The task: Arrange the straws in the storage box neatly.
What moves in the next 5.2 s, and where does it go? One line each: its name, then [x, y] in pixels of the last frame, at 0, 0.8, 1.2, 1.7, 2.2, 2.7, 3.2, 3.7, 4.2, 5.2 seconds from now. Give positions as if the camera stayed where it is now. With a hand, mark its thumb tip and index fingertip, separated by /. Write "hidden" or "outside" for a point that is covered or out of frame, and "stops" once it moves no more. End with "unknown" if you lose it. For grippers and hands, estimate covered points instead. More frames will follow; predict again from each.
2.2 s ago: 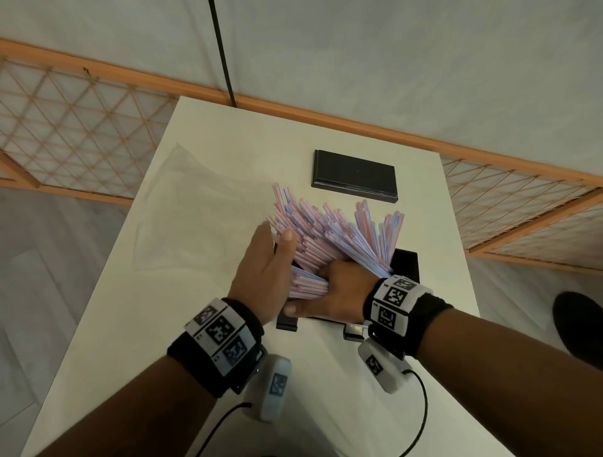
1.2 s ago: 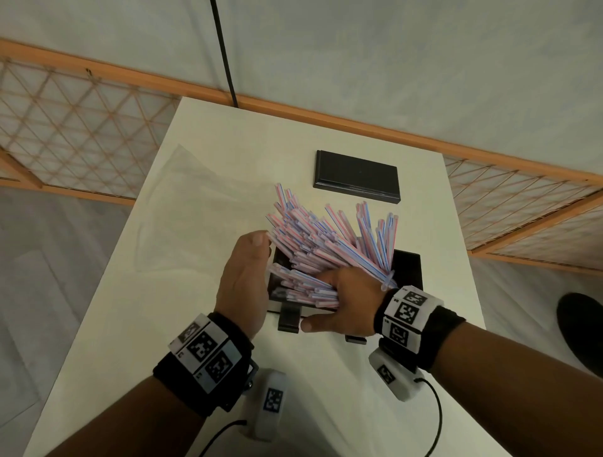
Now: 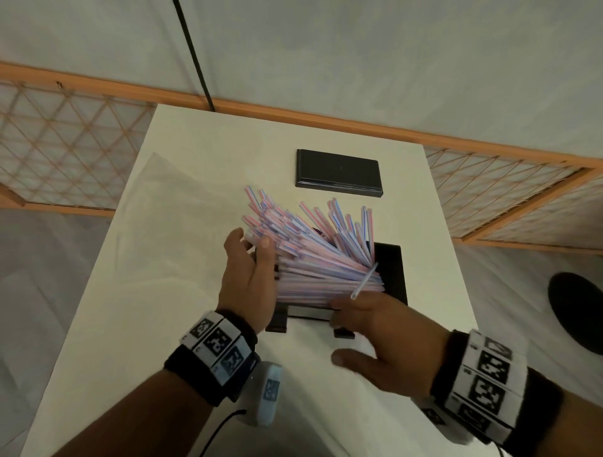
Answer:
bunch of pink and blue striped straws: [313, 256] [310, 253] [310, 254] [301, 250] [304, 253] [302, 258] [299, 257] [298, 255] [302, 254] [306, 250]
left hand: [264, 234]/[245, 226] [263, 230]/[240, 210] [277, 226]/[238, 207] [274, 228]/[229, 210] [278, 223]/[235, 203] [269, 209]/[236, 206] [252, 220]/[229, 217] [271, 216]/[238, 209] [295, 221]/[243, 213] [288, 213]/[283, 223]
right hand: [331, 354]/[328, 327] [353, 264]/[383, 253] [346, 243]/[359, 245] [304, 297]/[325, 284] [326, 276]/[344, 235] [333, 253]/[331, 257] [330, 288]/[326, 266] [316, 291]/[332, 267] [296, 284]/[327, 258] [293, 280]/[308, 258]

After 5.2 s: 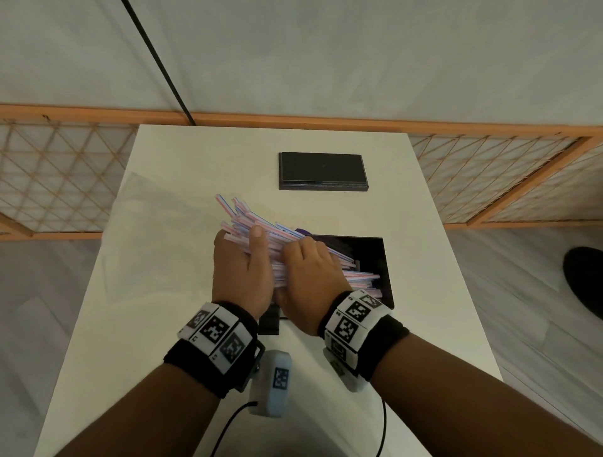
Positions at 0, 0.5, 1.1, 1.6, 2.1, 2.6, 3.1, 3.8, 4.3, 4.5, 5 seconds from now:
bunch of pink and blue striped straws: [281, 253] [285, 261] [274, 257] [271, 257] [278, 257] [277, 257] [273, 256] [262, 253] [261, 253] [261, 252] [247, 243]
left hand: [254, 217]/[256, 228] [245, 226]/[236, 229] [241, 195]/[206, 186] [233, 202]/[244, 215] [243, 201]/[229, 196] [218, 196]/[228, 197] [211, 189]/[213, 182] [203, 185]/[192, 167] [201, 184]/[189, 168] [203, 185]/[191, 170] [183, 172]/[169, 155]
right hand: [270, 284]/[286, 260] [287, 289]/[314, 253] [278, 291]/[309, 258] [272, 282]/[305, 252] [274, 290]/[312, 258] [285, 287]/[316, 254] [280, 288]/[312, 236] [272, 301]/[308, 224] [268, 297]/[300, 229] [265, 290]/[300, 228] [251, 281]/[281, 183]

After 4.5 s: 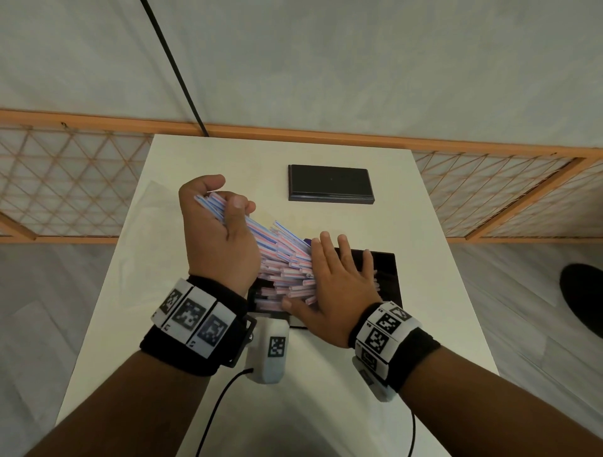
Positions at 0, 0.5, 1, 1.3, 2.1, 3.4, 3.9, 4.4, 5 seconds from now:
bunch of pink and blue striped straws: [281, 260] [270, 251] [258, 230] [254, 228] [327, 160] [373, 145] [321, 254] [316, 275] [304, 275]
left hand: [231, 196]/[222, 182] [214, 183]/[204, 167] [240, 186]/[230, 166] [176, 129]/[158, 86] [228, 172]/[254, 166] [301, 172]/[351, 197] [294, 182]/[291, 149] [309, 231]/[307, 219] [261, 219]/[270, 231]
right hand: [283, 297]/[315, 238] [274, 287]/[302, 195] [241, 229]/[248, 235] [218, 225]/[247, 245] [275, 136]/[280, 171] [302, 173]/[319, 208] [304, 257]/[321, 268] [292, 286]/[309, 273] [299, 303]/[332, 256]

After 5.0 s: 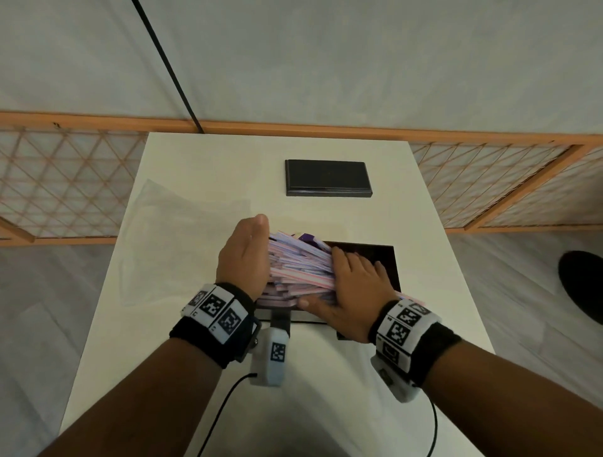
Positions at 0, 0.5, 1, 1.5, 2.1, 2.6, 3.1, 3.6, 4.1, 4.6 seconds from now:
bunch of pink and blue striped straws: [303, 270] [302, 266] [309, 272] [318, 274] [322, 277] [329, 275] [328, 273] [304, 272] stops
left hand: [259, 215]/[269, 228] [288, 238]/[276, 229] [291, 240]/[281, 236] [323, 244]/[323, 241] [320, 240]/[319, 239] [326, 233]/[319, 228] [326, 229]/[318, 230] [273, 195]/[257, 211] [268, 228]/[275, 239] [263, 222]/[270, 222]
right hand: [299, 298]/[331, 250] [279, 290]/[303, 256] [305, 289]/[328, 254] [310, 287]/[326, 255] [314, 287]/[325, 250] [329, 290]/[326, 261] [325, 295]/[341, 250] [306, 295]/[330, 259] [292, 301]/[311, 263] [288, 301]/[311, 264]

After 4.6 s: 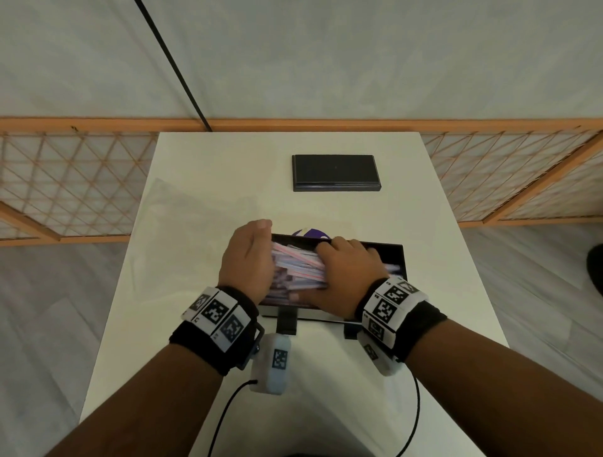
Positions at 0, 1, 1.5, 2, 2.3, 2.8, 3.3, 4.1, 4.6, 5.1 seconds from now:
bunch of pink and blue striped straws: [303, 269] [301, 270] [302, 273] [307, 273] [311, 272] [307, 272] [310, 275] [320, 280] hidden hidden
left hand: [263, 218]/[272, 218] [254, 221]/[245, 213] [256, 209]/[265, 221] [269, 201]/[264, 201] [272, 224]/[278, 228] [270, 223]/[282, 253] [276, 216]/[279, 221] [325, 226]/[321, 223] unknown
right hand: [291, 297]/[314, 259] [291, 299]/[318, 258] [299, 296]/[322, 267] [300, 298]/[329, 260] [303, 295]/[329, 264] [283, 299]/[313, 268] [291, 303]/[328, 273] [321, 319]/[322, 278] unknown

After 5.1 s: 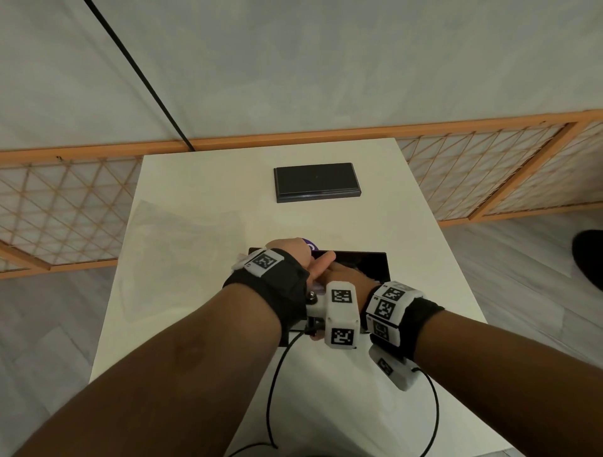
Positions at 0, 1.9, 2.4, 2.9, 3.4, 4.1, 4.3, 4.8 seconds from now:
bunch of pink and blue striped straws: hidden [297, 289] [289, 291] [290, 289] [286, 280] [291, 285] [290, 281] [302, 280]
left hand: [296, 231]/[310, 257] [273, 226]/[292, 250] [239, 232]/[243, 240] [261, 237]/[257, 250] [251, 204]/[256, 227] [266, 222]/[267, 231] [257, 223]/[266, 237] [270, 254]/[270, 245]
right hand: [315, 311]/[307, 274] [303, 306]/[303, 279] [291, 335]/[300, 268] [288, 334]/[301, 277] [265, 312]/[294, 282] [278, 322]/[299, 280] [278, 319]/[301, 282] [288, 304]/[306, 265]

